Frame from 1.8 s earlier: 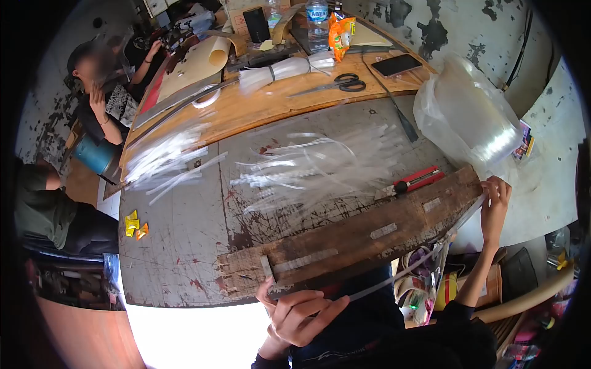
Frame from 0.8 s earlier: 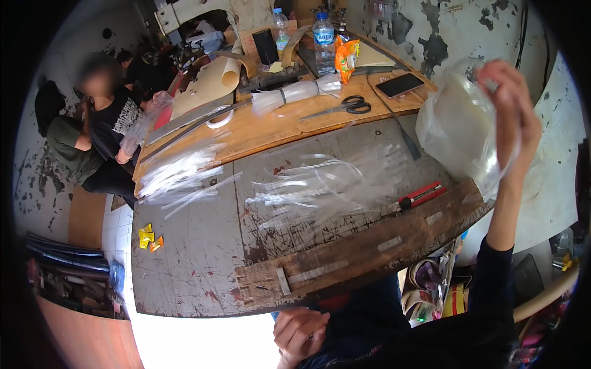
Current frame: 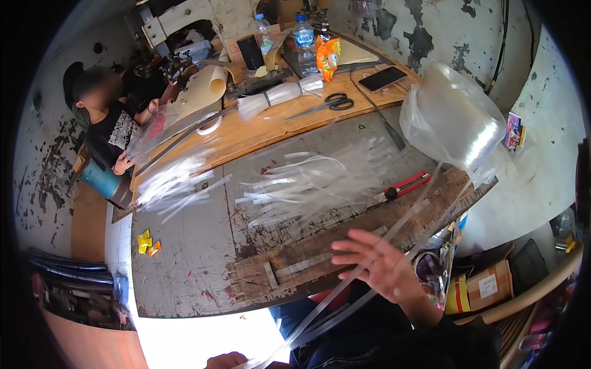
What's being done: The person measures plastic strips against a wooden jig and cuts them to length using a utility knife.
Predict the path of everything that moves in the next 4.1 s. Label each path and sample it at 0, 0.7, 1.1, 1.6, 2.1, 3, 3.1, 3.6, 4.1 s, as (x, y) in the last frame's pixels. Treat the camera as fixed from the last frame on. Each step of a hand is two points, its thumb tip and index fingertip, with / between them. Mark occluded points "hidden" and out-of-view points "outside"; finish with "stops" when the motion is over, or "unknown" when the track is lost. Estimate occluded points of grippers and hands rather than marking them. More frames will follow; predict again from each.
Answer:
long bunch of clear plastic strips: (374, 258) (427, 262) (321, 214) (322, 268) (374, 300) (348, 320) (345, 324) (358, 289) (347, 292)
left hand: (206, 344)/(213, 341) (270, 348)/(270, 340) (190, 341)/(188, 334) outside/(176, 364) (348, 335)/(330, 320) (347, 346)/(340, 342) (345, 346)/(336, 342) (305, 308)/(299, 303) (343, 305)/(334, 300)
right hand: (384, 271)/(352, 234) (535, 97)/(525, 86) (447, 22)/(429, 21) (334, 188)/(300, 200) (341, 332)/(309, 323) (356, 345)/(337, 311) (352, 346)/(331, 324) (420, 273)/(414, 269) (361, 306)/(348, 285)

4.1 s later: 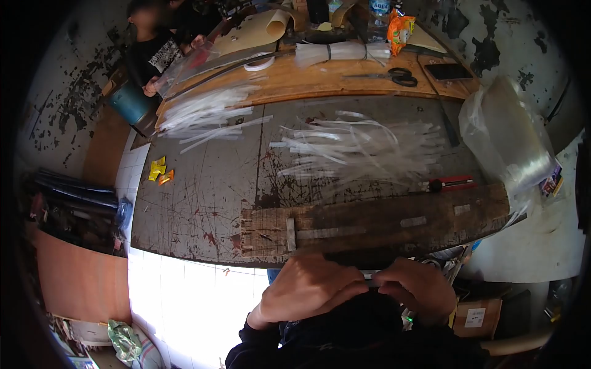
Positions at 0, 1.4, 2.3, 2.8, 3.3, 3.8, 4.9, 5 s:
long bunch of clear plastic strips: (371, 278) (362, 270) (375, 285) (375, 275) (381, 263) (389, 246) (362, 247) (364, 247)
left hand: (362, 291)/(354, 283) (365, 311)/(354, 310) (353, 290)/(361, 281) (327, 280)/(342, 267) (321, 269)/(338, 251) (354, 250)/(359, 233) (352, 256)/(341, 230) (361, 254)/(354, 231)
right hand: (380, 297)/(376, 271) (400, 271)/(400, 254) (392, 292)/(392, 273) (438, 276)/(437, 267) (464, 267)/(465, 260) (442, 239)/(453, 214) (376, 258)/(375, 237) (371, 258)/(375, 237)

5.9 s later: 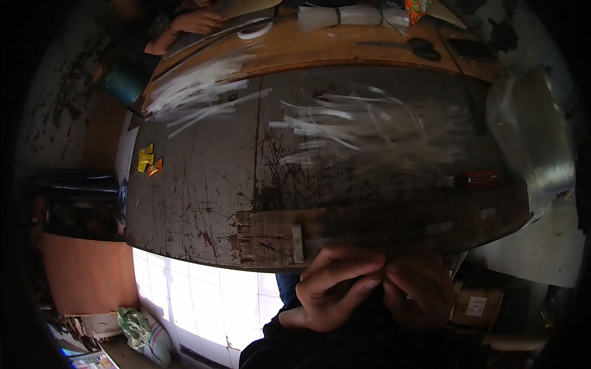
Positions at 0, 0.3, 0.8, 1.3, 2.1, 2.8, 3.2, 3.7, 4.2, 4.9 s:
long bunch of clear plastic strips: (383, 269) (381, 270) (384, 271) (358, 288) (314, 245) (349, 301) (363, 305) (416, 274) (317, 248) (315, 245)
left hand: (377, 281)/(374, 260) (374, 281)/(362, 263) (373, 280)/(359, 266) (345, 298)/(333, 300) (273, 252)/(271, 262) (346, 311)/(336, 305) (351, 312)/(347, 312) (135, 312)/(130, 309) (198, 273)/(201, 267) (296, 281)/(297, 268)
right hand: (385, 277)/(390, 270) (383, 279)/(386, 271) (386, 279)/(390, 272) (366, 299)/(364, 284) (328, 252)/(330, 241) (350, 315)/(346, 295) (369, 306)/(359, 297) (444, 259)/(438, 250) (334, 253)/(334, 244) (332, 251)/(332, 242)

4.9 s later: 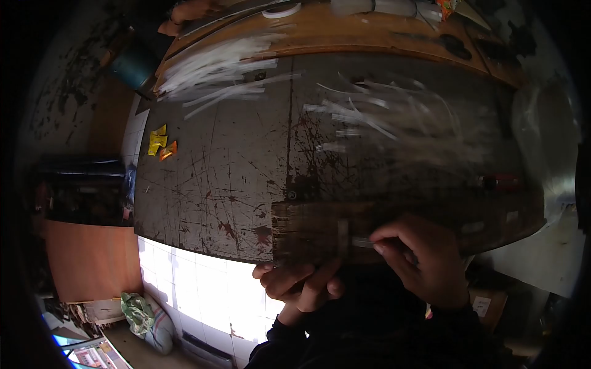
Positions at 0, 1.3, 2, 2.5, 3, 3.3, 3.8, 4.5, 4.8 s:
red utility knife: (498, 182) (498, 182) (498, 182) (498, 182) (498, 182) (498, 182) (498, 182) (526, 163) (546, 252)
long bunch of clear plastic strips: (363, 243) (402, 245) (459, 231) (457, 230) (456, 231) (455, 230) (453, 230) (449, 229) (464, 230)
left hand: (336, 281)/(335, 266) (373, 265)/(355, 260) (362, 261)/(347, 254) (362, 262)/(347, 259) (366, 266)/(354, 245) (365, 266)/(355, 245) (368, 264)/(356, 244) (367, 264)/(356, 241) (464, 274)/(460, 246)
right hand: (380, 249)/(382, 239) (455, 252)/(457, 235) (520, 217)/(528, 215) (517, 217)/(527, 217) (516, 229)/(511, 205) (510, 229)/(483, 235) (520, 198)/(512, 166) (525, 176)/(527, 164) (554, 248)/(553, 235)

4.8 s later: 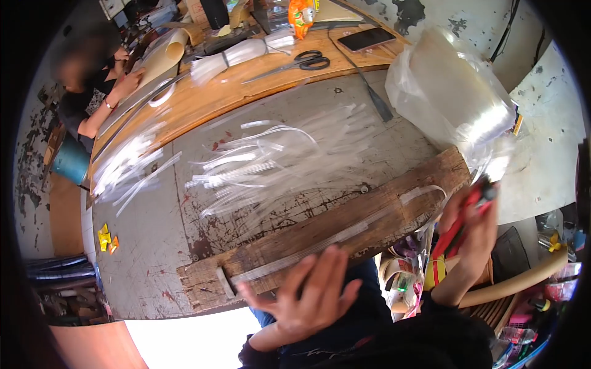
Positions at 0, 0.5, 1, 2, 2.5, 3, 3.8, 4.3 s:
red utility knife: (468, 210) (418, 241) (418, 240) (471, 210) (437, 205) (436, 201) (438, 201) (379, 220)
long bunch of clear plastic strips: (334, 240) (319, 252) (320, 249) (421, 207) (415, 200) (415, 199) (415, 202) (346, 231)
short bunch of cut clear plastic strips: hidden hidden hidden (306, 254) (258, 237) (297, 187) hidden hidden
left hand: (355, 279)/(336, 256) (386, 239)/(392, 209) (387, 225)/(392, 209) (383, 227)/(387, 211) (302, 148)/(314, 130) (329, 254)/(329, 228) (341, 303)/(350, 268) outside
right hand: (472, 205)/(468, 190) (418, 257)/(425, 236) (412, 258)/(426, 243) (444, 224)/(453, 213) (419, 209)/(424, 207) (420, 207)/(424, 206) (420, 204)/(426, 201) (362, 231)/(364, 231)

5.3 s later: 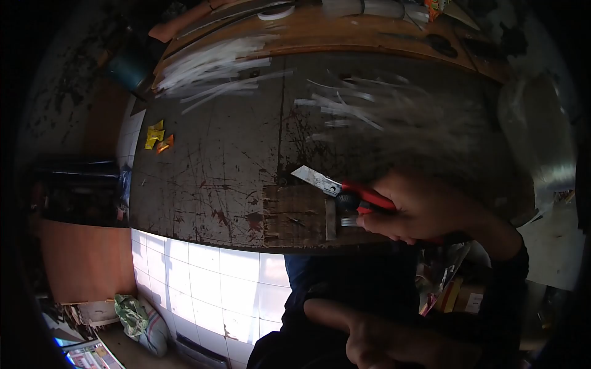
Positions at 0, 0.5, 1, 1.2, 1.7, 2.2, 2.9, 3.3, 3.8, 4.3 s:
red utility knife: (362, 198) (360, 199) (367, 204) (437, 192) (535, 184) (533, 180) stops
long bunch of clear plastic strips: (351, 221) (350, 221) (357, 225) (389, 220) (448, 215) (460, 212) (482, 204) (450, 215) (436, 217) (469, 209)
left hand: outside (372, 290)/(361, 260) (351, 251)/(338, 229) (340, 249)/(336, 228) (327, 245)/(331, 227) (333, 243)/(330, 225) (473, 248)/(482, 200) (491, 231)/(506, 204) (465, 246)/(477, 210) (453, 237)/(464, 211)
right hand: (363, 225)/(380, 230) (369, 224)/(390, 233) (375, 229)/(394, 234) (437, 219)/(442, 224) (524, 204)/(529, 196) (522, 198)/(530, 194) stops

